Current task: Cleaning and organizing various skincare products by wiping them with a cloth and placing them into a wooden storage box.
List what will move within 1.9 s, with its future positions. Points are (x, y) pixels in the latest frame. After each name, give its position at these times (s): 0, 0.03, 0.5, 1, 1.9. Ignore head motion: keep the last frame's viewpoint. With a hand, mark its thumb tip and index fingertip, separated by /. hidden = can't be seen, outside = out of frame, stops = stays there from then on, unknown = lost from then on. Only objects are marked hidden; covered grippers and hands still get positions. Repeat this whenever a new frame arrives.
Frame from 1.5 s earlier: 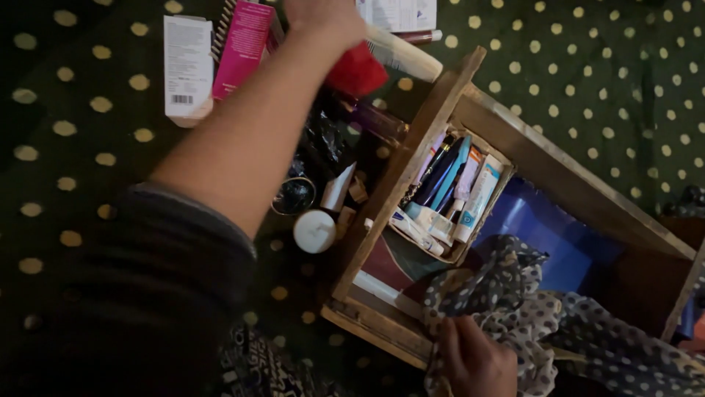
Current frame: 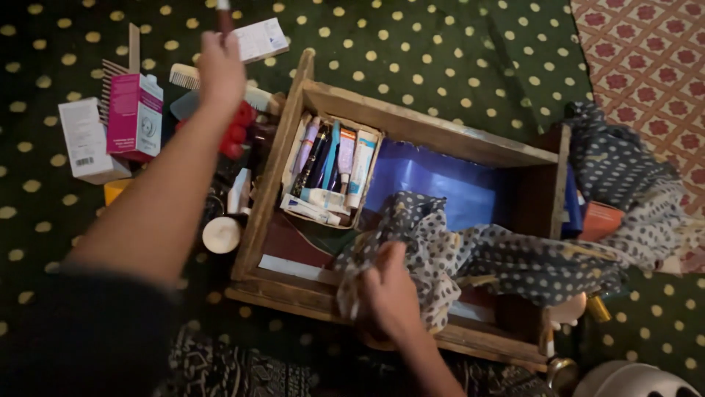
maroon cosmetic tube with silver cap: (225, 22) (218, 24) (281, 120) (362, 243) hidden
grey polka-dot cloth: (463, 254) (463, 254) (461, 268) (474, 269) (471, 265)
left hand: (238, 41)/(236, 53) (233, 41)/(232, 58) (347, 251)/(355, 235) (352, 230)/(363, 248) (366, 237)/(371, 250)
right hand: (373, 271)/(381, 259) (380, 267)/(387, 256) (368, 269)/(362, 250) (392, 252)/(379, 219) (393, 236)/(380, 208)

